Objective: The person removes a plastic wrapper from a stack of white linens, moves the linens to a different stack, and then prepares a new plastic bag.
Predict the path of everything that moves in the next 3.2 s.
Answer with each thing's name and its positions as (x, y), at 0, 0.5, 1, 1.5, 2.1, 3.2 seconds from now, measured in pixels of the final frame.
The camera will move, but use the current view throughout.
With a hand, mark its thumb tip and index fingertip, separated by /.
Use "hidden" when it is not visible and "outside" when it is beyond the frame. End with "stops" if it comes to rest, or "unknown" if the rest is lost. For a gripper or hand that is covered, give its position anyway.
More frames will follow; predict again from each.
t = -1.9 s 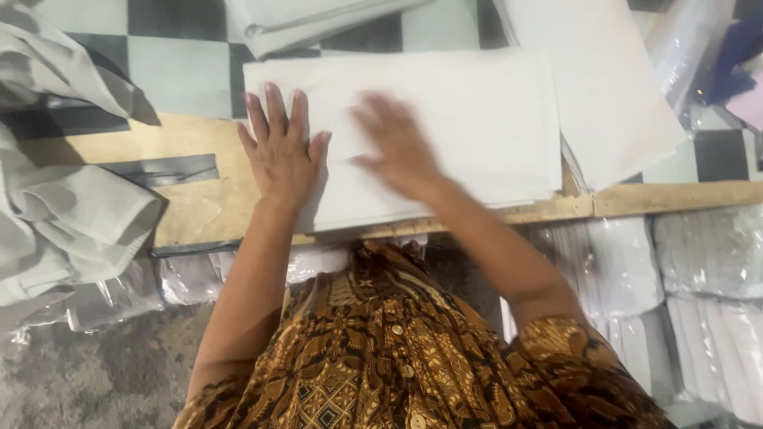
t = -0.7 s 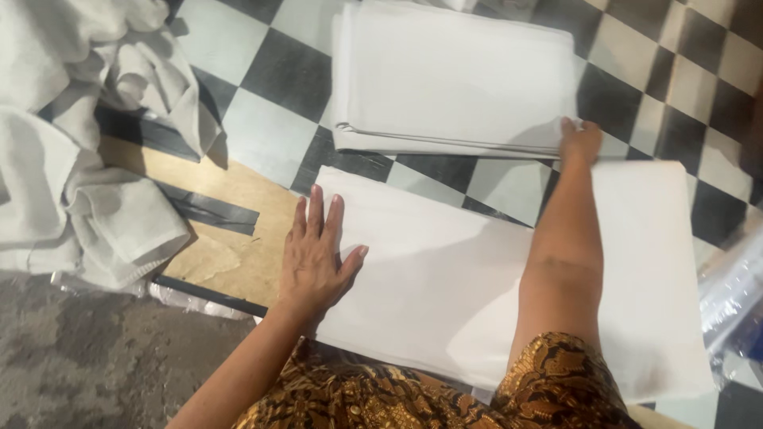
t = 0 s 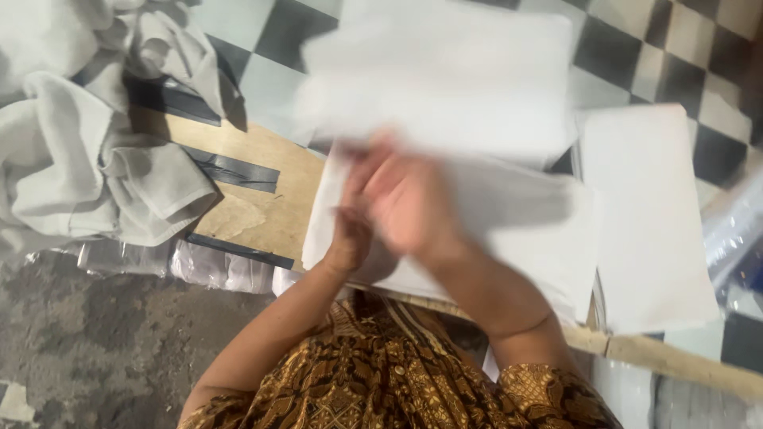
folded white linen: (429, 89) (338, 202) (244, 253) (455, 240) (463, 226) (465, 226)
folded white linen: hidden (442, 160) (442, 160) (442, 160) (442, 160) (460, 65)
left hand: (366, 214)/(371, 174) (352, 226)/(329, 205) (249, 308)/(246, 273) (334, 207)/(331, 190) (331, 226)/(315, 196) (329, 78)/(319, 79)
right hand: (395, 157)/(383, 157) (466, 200)/(431, 202) (391, 108)/(381, 100) (601, 299)/(605, 298) (587, 280)/(606, 281) (573, 214)/(611, 208)

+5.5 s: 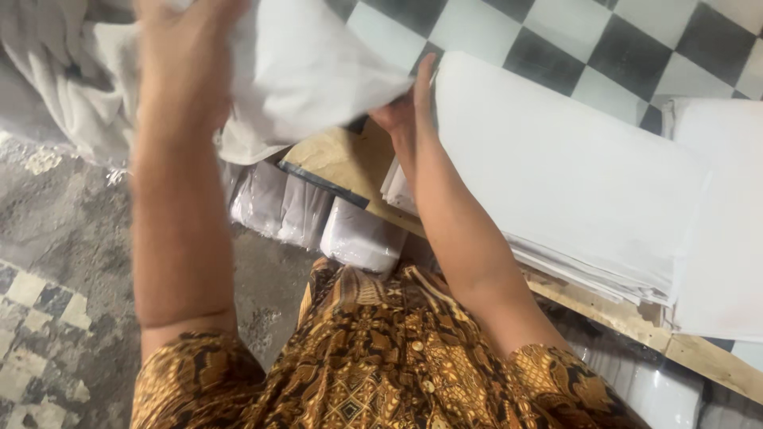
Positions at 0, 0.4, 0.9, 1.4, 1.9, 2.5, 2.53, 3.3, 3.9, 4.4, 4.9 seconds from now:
folded white linen: (298, 66) (289, 138) (562, 188) (592, 195) (586, 191) (580, 190) (580, 187) (523, 165) (523, 165) (523, 165) hidden
folded white linen: (721, 214) (721, 214) (721, 214) (721, 214) (721, 214) (721, 214) (721, 214) (656, 174) (591, 174) (380, 258) (572, 166)
left hand: outside (176, 170)/(174, 157) (446, 150)/(435, 155) (438, 174)/(420, 153) (427, 165)/(420, 157) (470, 192)/(454, 156) (468, 190)/(450, 154) (564, 341)/(576, 292) (585, 245)/(553, 225) (337, 232)/(346, 233) (415, 75)/(410, 116)
right hand: (422, 53)/(379, 56) (441, 75)/(432, 74) (701, 280)/(703, 272) (701, 260)/(707, 250) (693, 257)/(687, 253) (682, 237)/(701, 245) (682, 236)/(702, 246) (690, 203)/(677, 176) (576, 226)/(544, 224) (580, 172)/(551, 159) (747, 218)/(722, 196)

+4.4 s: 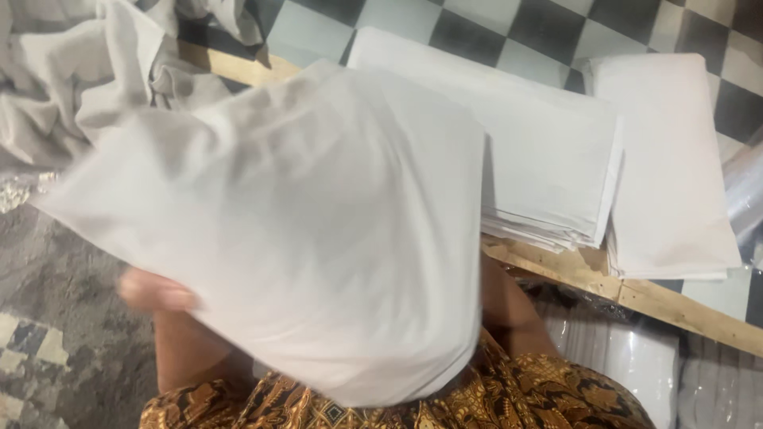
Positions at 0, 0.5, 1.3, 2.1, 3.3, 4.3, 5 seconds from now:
folded white linen: (310, 226) (485, 121) (497, 133) (491, 137) (476, 131) stops
left hand: (233, 184)/(250, 190) (309, 43)/(320, 88) (350, 136)/(344, 117) (361, 91)/(353, 55) (368, 136)/(346, 100) (315, 255)/(329, 236) (302, 253)/(317, 234)
right hand: (482, 119)/(457, 113) (639, 141)/(620, 129) (632, 169)/(648, 169) (627, 167)/(641, 173) (588, 164)/(631, 151) (334, 139)/(331, 107) (342, 150)/(335, 147)

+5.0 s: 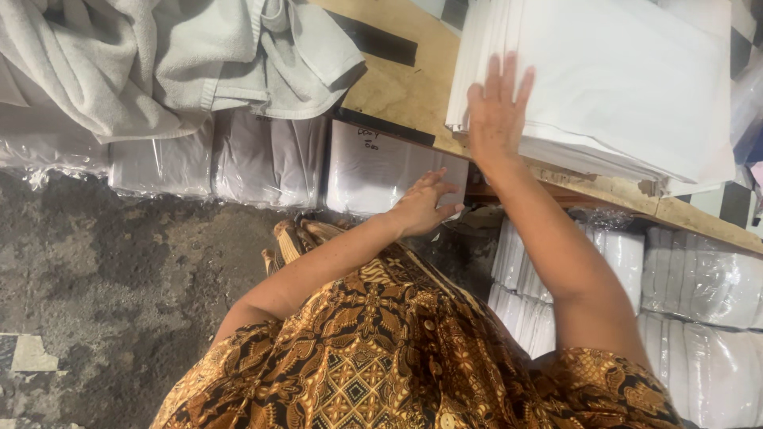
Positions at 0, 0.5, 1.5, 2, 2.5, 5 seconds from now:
left hand: (460, 210)/(456, 189) (455, 204)/(449, 185) (484, 224)/(478, 212) (547, 228)/(541, 223) (622, 225)/(613, 223) unknown
right hand: (494, 102)/(486, 99) (467, 122)/(494, 101) (530, 176)/(535, 169) (677, 192)/(665, 195) (745, 169)/(741, 177) outside

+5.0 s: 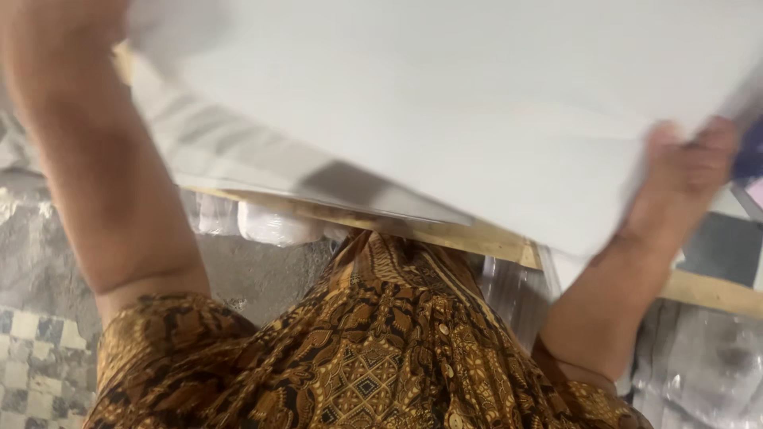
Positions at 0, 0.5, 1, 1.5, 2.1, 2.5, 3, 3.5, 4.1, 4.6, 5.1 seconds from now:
large stack of folded white linens: (298, 173) (298, 173) (298, 173) (298, 173) (298, 173) (298, 173) (298, 173) (298, 173) (298, 173) (276, 86) (331, 17)
folded white linen: (453, 95) (313, 108) (305, 113) (310, 112) (310, 112) (310, 112) hidden hidden hidden hidden hidden
small pile of folded white linens: hidden (580, 158) (580, 158) (594, 154) (598, 156) (567, 80) (315, 97) (317, 91) (285, 76) (275, 79) (324, 10)
right hand: (652, 135)/(688, 114) (453, 137)/(482, 116) (449, 144)/(472, 117) (619, 275)/(635, 281) (622, 260)/(634, 260) (693, 209)/(744, 182) (488, 121)/(497, 107) (472, 110)/(486, 103) (271, 108)/(287, 50) (417, 174)/(440, 148) (504, 13)/outside

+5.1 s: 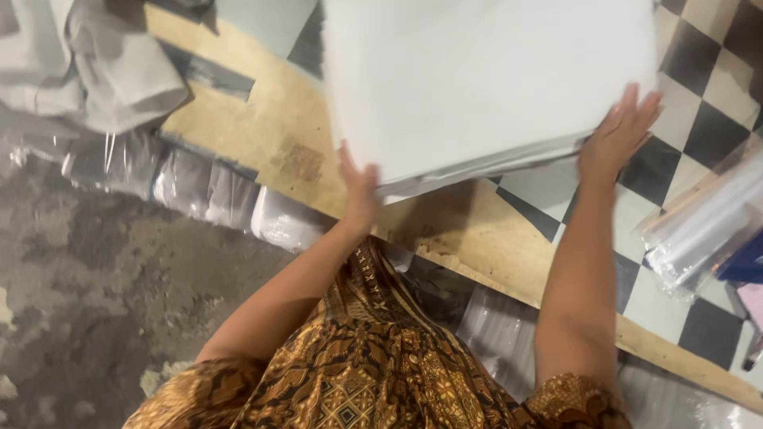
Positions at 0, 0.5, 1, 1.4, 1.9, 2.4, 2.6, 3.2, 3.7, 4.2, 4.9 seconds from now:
large stack of folded white linens: (489, 77) (455, 103) (455, 103) (455, 103) (455, 103) (455, 103) (455, 103) (455, 103) (484, 73) (479, 68) (441, 129)
small pile of folded white linens: (489, 72) (456, 103) (456, 103) (456, 103) (456, 103) (456, 103) (456, 103) (456, 103) (499, 59) (490, 59) (449, 129)
left hand: (373, 159)/(340, 138) (369, 208)/(362, 174) (312, 238)/(330, 225) (297, 243)/(318, 229) (296, 239)/(317, 230) (293, 243)/(316, 233) (300, 241)/(317, 231) (370, 228)/(367, 208) (427, 204)/(390, 188) (348, 78)/(351, 66) (416, 155)/(421, 112)
right hand: (613, 110)/(629, 89) (378, 151)/(406, 104) (416, 133)/(414, 141) (394, 156)/(386, 146) (392, 169)/(391, 154) (376, 173)/(385, 155) (366, 180)/(379, 145) (557, 187)/(556, 179) (639, 73)/(619, 70) (580, 179)/(571, 174) (619, 267)/(620, 263)

